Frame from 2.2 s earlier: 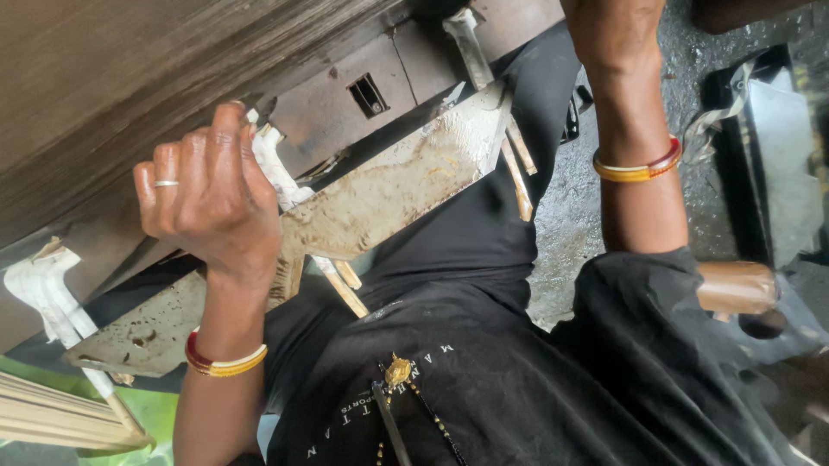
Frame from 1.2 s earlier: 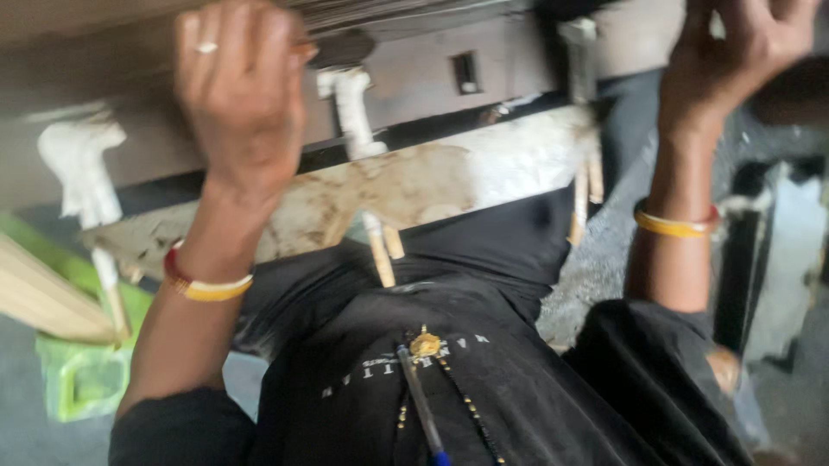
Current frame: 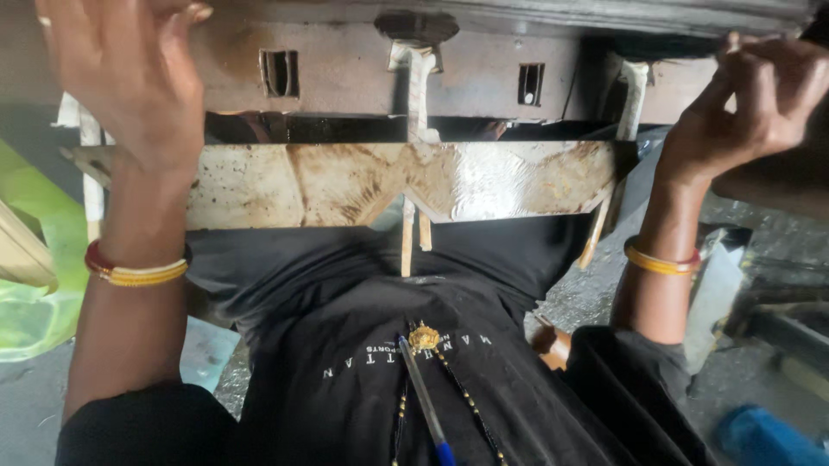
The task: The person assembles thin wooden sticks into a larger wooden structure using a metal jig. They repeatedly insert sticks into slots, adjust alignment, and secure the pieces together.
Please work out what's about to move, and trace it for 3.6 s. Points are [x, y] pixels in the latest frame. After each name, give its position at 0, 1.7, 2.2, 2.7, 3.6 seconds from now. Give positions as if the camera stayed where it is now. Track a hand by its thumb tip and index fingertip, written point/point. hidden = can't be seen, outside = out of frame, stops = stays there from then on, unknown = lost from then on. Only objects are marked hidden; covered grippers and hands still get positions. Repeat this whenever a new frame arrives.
left hand: [172, 44]/[152, 4] [143, 48]/[137, 58] unknown

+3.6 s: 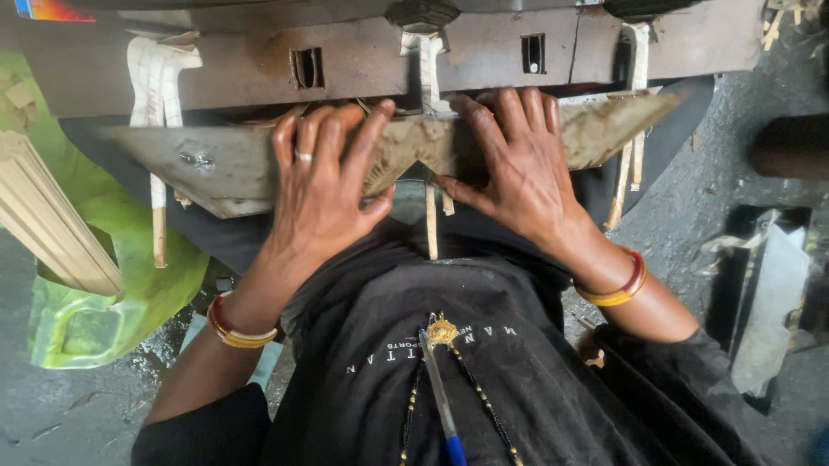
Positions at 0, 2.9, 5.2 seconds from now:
notched metal plate stack: [408, 142] [408, 161] hidden
left hand: [391, 195]/[380, 106] [114, 39]/[111, 25] [396, 31]/[398, 7]
right hand: [445, 182]/[470, 104] [567, 34]/outside unknown

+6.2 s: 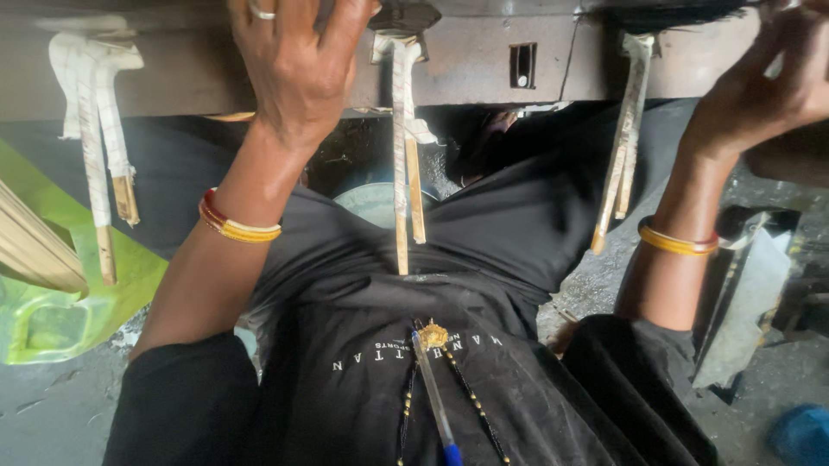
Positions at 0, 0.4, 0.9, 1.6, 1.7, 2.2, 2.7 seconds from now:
left hand: [365, 5]/outside [215, 26]/outside [175, 11]/[174, 25] [170, 28]/[183, 69] [162, 26]/[176, 74] [196, 15]/[174, 24] [185, 28]/[135, 7]
right hand: [780, 3]/[789, 4] outside/[765, 20] [744, 3]/[738, 25] [710, 16]/[706, 31] [705, 17]/[705, 38] [684, 13]/[688, 4] [557, 27]/outside

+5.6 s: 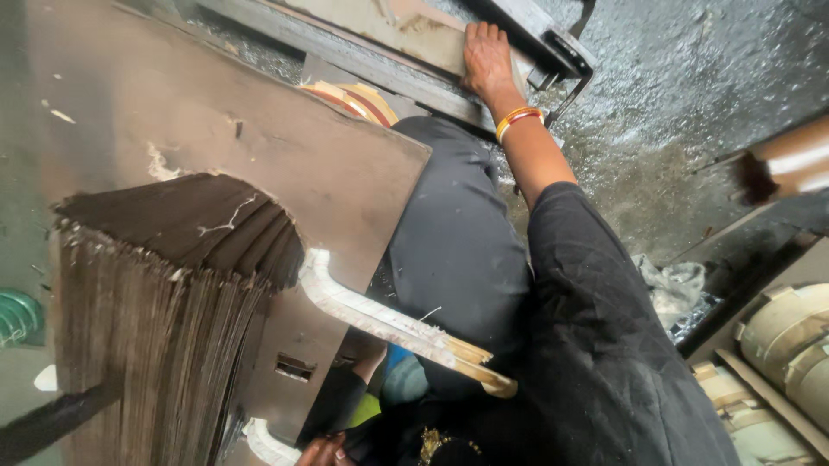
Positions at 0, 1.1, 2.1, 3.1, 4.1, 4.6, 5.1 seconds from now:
notched metal plate stack: hidden [668, 173] [329, 433] [321, 449] [320, 457] stops
thin metal strip: hidden hidden hidden hidden outside [210, 425] [205, 442]
left hand: [333, 423]/[339, 413] [684, 351]/[586, 218] [339, 461]/[306, 422] [361, 463]/[291, 443] outside unknown

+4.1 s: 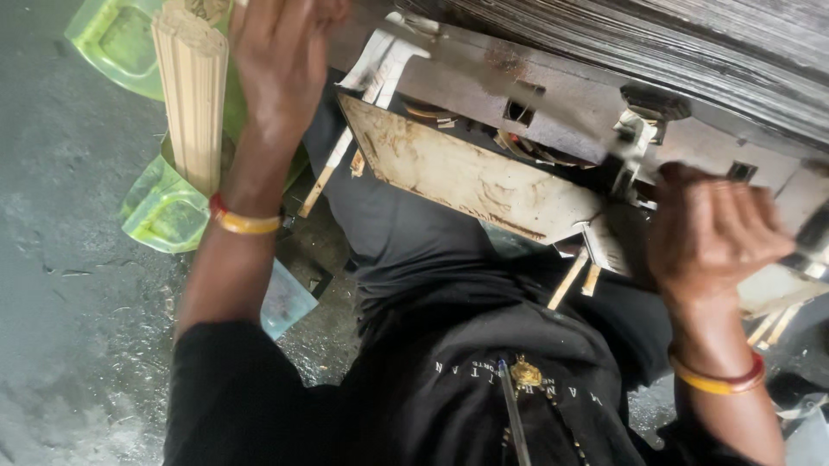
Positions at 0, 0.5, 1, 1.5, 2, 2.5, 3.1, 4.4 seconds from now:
thin metal strip: [518, 93] [548, 60] [544, 58] [578, 77] [586, 76] hidden hidden hidden
right hand: [681, 183]/[689, 194] [710, 165]/[722, 163] [708, 150]/[725, 152] [773, 141]/[809, 151] [756, 142]/[795, 155] [798, 136]/outside outside [771, 181]/[790, 170]

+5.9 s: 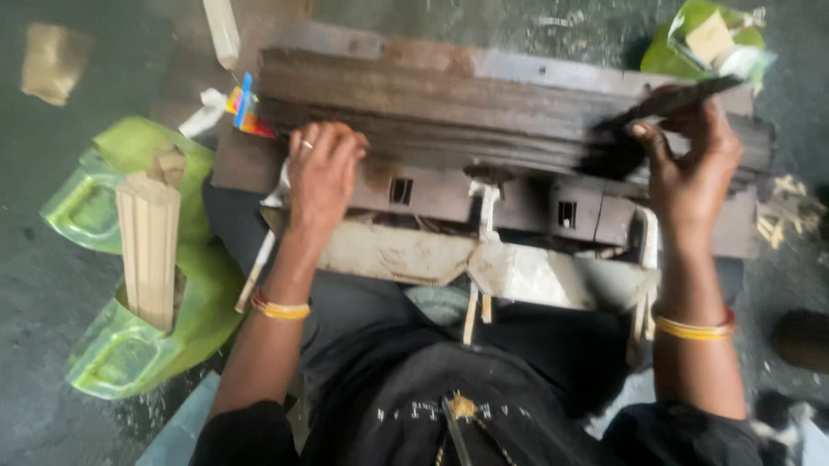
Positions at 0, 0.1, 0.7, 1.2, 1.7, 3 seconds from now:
left hand: [361, 152]/[361, 145] [354, 153]/[354, 146] [352, 155]/[338, 168] [348, 163]/[337, 178] [358, 170]/[343, 184] [356, 172]/[362, 146]
right hand: [639, 131]/[661, 112] [639, 154]/[672, 139] [624, 202]/[617, 203] [636, 217]/[616, 211] [636, 223]/[620, 219] [606, 213]/[621, 198]

